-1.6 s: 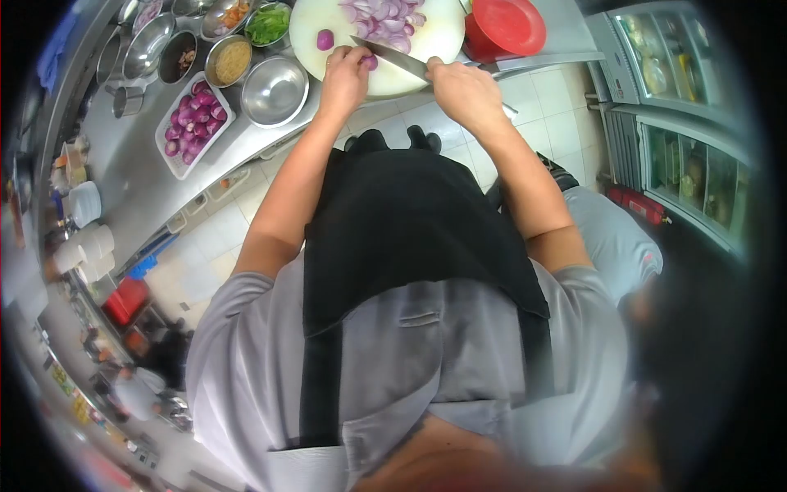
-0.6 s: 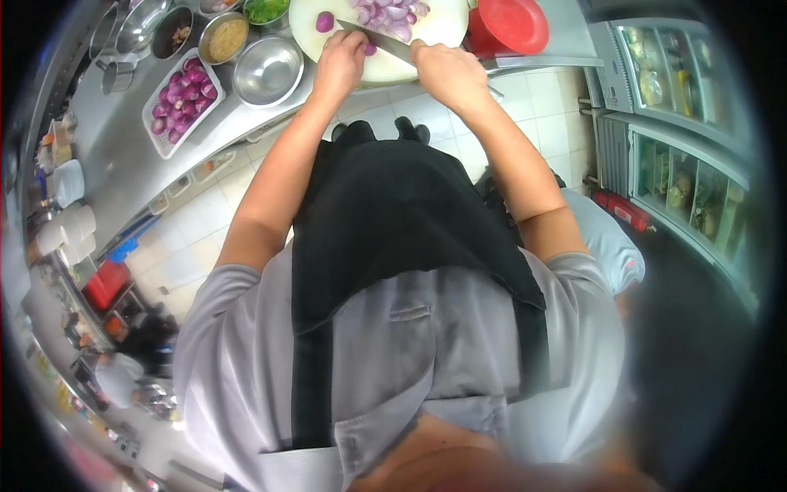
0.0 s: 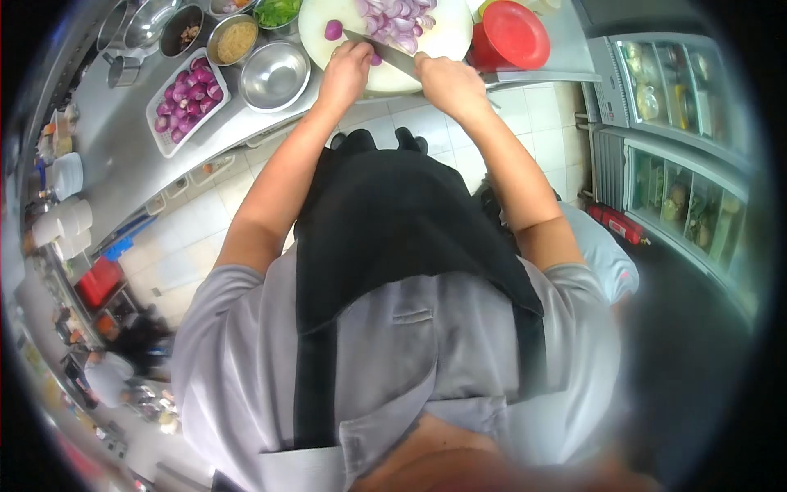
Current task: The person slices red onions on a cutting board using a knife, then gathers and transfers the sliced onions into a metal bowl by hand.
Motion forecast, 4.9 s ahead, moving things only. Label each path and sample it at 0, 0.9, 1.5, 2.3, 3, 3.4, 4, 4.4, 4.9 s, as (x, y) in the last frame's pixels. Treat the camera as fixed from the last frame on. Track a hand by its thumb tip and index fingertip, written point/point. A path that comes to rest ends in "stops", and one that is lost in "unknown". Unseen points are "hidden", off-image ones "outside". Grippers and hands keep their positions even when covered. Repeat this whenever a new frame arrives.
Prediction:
large steel kitchen knife: (395, 57) (409, 52) (403, 61) (396, 62) (395, 64) (407, 45) (421, 48) (404, 60) (392, 56)
small peeled red onion: (333, 30) (333, 30) (333, 30) (333, 30) (333, 30) (333, 30) (345, 50) (360, 59) (367, 58)
left hand: (368, 57)/(370, 52) (361, 52)/(367, 42) (363, 59)/(372, 56) (361, 61)/(369, 54) (360, 62)/(368, 55) (365, 57)/(371, 49) (350, 59)/(351, 39) (357, 63)/(358, 51) (364, 56)/(366, 48)
right hand: (430, 73)/(427, 69) (441, 68)/(448, 70) (430, 76)/(440, 76) (426, 79)/(428, 76) (423, 79)/(429, 79) (437, 66)/(442, 67) (448, 67)/(450, 67) (432, 74)/(435, 74) (428, 71)/(423, 66)

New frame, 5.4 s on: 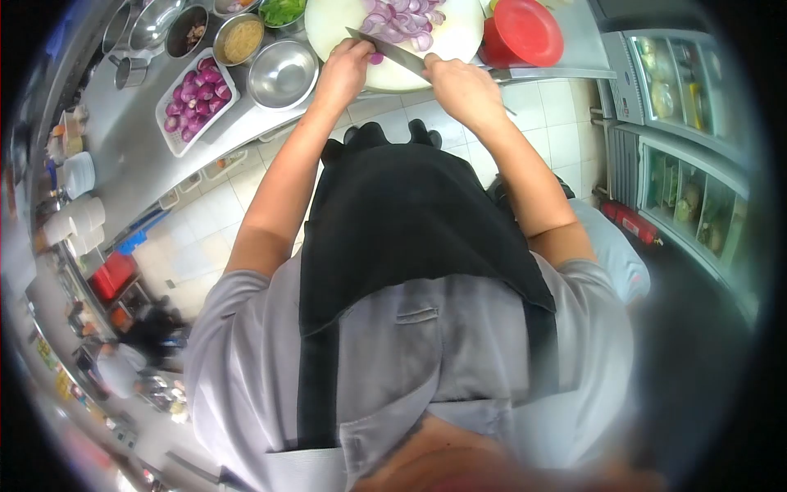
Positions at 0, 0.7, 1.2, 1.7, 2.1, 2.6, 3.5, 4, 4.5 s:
large steel kitchen knife: (400, 55) (391, 56) (407, 36) (399, 59) (399, 57) (397, 51) (387, 55) (395, 56) (406, 36)
small peeled red onion: (375, 58) (373, 58) (364, 57) (372, 58) (373, 59) (373, 58) (371, 59) (371, 58) (379, 41)
left hand: (370, 55)/(372, 48) (365, 55)/(370, 48) (364, 49)/(359, 35) (365, 59)/(372, 51) (364, 60)/(371, 51) (363, 59)/(371, 52) (355, 61)/(367, 53) (357, 63)/(367, 55) (369, 50)/(374, 41)
right hand: (441, 76)/(436, 72) (423, 69)/(427, 68) (439, 56)/(445, 54) (434, 74)/(434, 70) (434, 74)/(436, 71) (431, 68)/(436, 66) (416, 69)/(423, 69) (432, 70)/(436, 68) (444, 61)/(441, 56)

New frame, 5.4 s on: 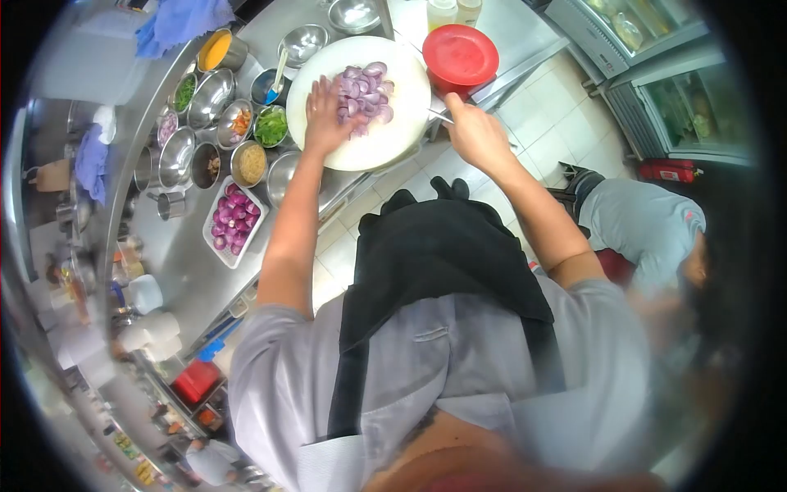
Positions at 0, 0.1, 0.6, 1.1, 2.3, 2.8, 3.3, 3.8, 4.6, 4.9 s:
large steel kitchen knife: (438, 116) (400, 90) (326, 108) (333, 87) (336, 54) (273, 81) (287, 82) (281, 88) stops
pile of sliced red onion: (363, 96) (361, 98) (353, 108) (361, 113) (361, 111) (357, 114) (344, 118) stops
left hand: (363, 116)/(335, 79) (353, 88)/(327, 62) (345, 109)/(329, 87) (362, 75)/(354, 57) (353, 84)/(329, 64) (354, 110)/(352, 99) (334, 148)/(316, 129) (352, 118)/(333, 95) (292, 140)/(295, 127) (275, 187)/(273, 183)
right hand: (457, 121)/(455, 110) (444, 110)/(442, 103) (413, 118)/(407, 108) (426, 106)/(421, 95) (425, 77)/(424, 79) (362, 79)/(342, 66) (369, 71)/(353, 56) (353, 124)/(336, 95) (356, 95)/(334, 91) (349, 89)/(331, 91)

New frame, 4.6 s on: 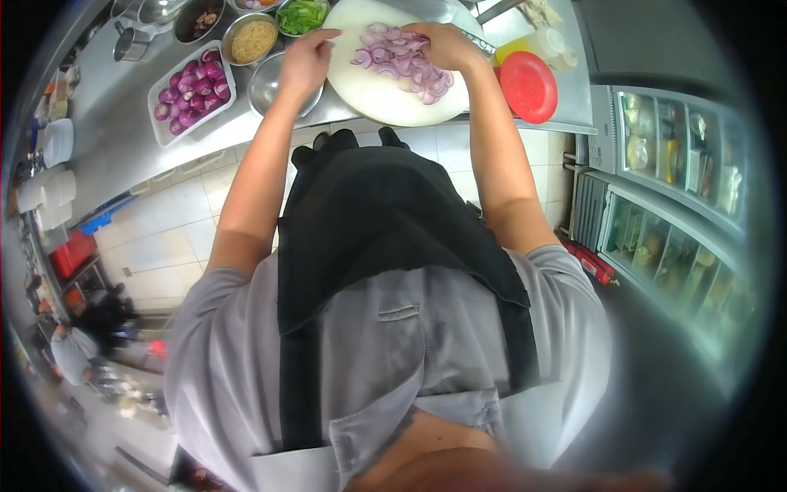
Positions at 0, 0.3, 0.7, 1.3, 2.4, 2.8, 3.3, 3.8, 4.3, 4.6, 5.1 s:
round stainless steel bowl: (280, 85) (280, 85) (284, 87) (278, 93) (323, 59) (326, 54) (327, 52) (319, 51) (298, 51) (299, 54) (306, 53)
left hand: (328, 45)/(340, 34) (271, 82)/(271, 76) (263, 110)/(265, 124) (264, 121)/(262, 118) (298, 85)/(296, 84) (300, 79)/(299, 76) (300, 76)/(300, 76) (292, 76)/(291, 75) (273, 78)/(274, 79) (275, 81)/(276, 83) (282, 80)/(282, 82)
right hand: (423, 49)/(403, 29) (423, 39)/(401, 27) (411, 43)/(393, 27) (403, 50)/(388, 28) (408, 37)/(403, 33) (408, 48)/(403, 37) (411, 34)/(400, 29) (400, 57)/(386, 31) (404, 46)/(386, 31) (377, 57)/(368, 35) (398, 34)/(384, 26)

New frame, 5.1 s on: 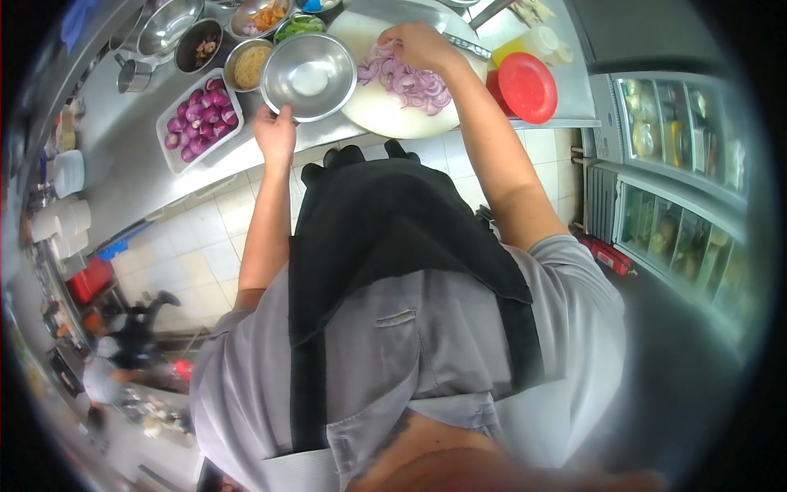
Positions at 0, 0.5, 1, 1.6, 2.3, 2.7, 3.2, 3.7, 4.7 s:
pile of sliced red onion: (406, 75) (455, 81) (491, 95) (414, 81) (393, 86) (391, 88) (392, 82) (399, 73) (417, 69)
round stainless steel bowl: (307, 77) (319, 76) (318, 66) (307, 75) (305, 79) (305, 79) (313, 78) (314, 74) (332, 70)
left hand: (287, 104)/(287, 106) (296, 101)/(295, 94) (295, 93)/(293, 86) (287, 102)/(287, 99) (287, 107)/(287, 106) (286, 106)/(287, 104) (291, 107)/(289, 104) (296, 103)/(294, 98) (309, 93)/(312, 95)
right hand: (395, 49)/(381, 43) (401, 61)/(386, 50) (398, 61)/(387, 54) (386, 76)/(369, 63) (389, 66)/(386, 58) (388, 72)/(383, 63) (384, 75)/(382, 64) (407, 108)/(374, 58) (399, 109)/(391, 48)

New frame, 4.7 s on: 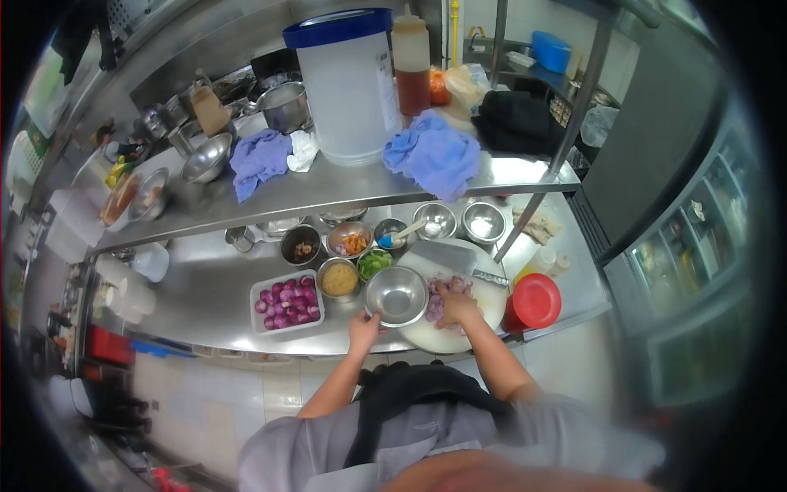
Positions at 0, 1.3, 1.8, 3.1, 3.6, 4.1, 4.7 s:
pile of sliced red onion: (446, 300) (445, 305) (448, 298) (460, 325) (460, 325) (442, 308) (439, 303)
round stainless steel bowl: (396, 296) (396, 296) (395, 299) (411, 295) (408, 295) (375, 290) (375, 298)
handful of sliced red onion: hidden hidden hidden (410, 301) (405, 303) (377, 296) (377, 301)
left hand: (378, 310)/(379, 312) (379, 311)/(379, 312) (376, 312)/(376, 314) (392, 306)/(393, 307) (390, 307)/(390, 308) (356, 307)/(359, 306) (354, 312)/(357, 313)
right hand: (440, 329)/(437, 283) (444, 321)/(437, 287) (441, 313)/(436, 285) (416, 297)/(408, 275) (417, 299)/(407, 284) (452, 329)/(472, 300) (432, 305)/(445, 277)

